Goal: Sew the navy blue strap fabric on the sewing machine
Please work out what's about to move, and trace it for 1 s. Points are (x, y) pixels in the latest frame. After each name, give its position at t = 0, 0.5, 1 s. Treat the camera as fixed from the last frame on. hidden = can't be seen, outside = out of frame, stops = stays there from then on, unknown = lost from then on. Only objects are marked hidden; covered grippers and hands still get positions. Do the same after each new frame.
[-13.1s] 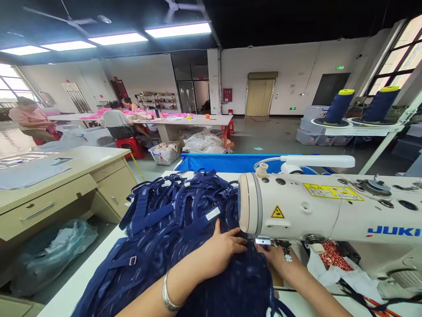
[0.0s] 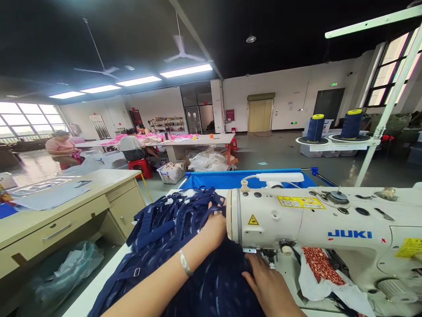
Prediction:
navy blue strapped fabric piece: (218, 275) (218, 283) (216, 271)

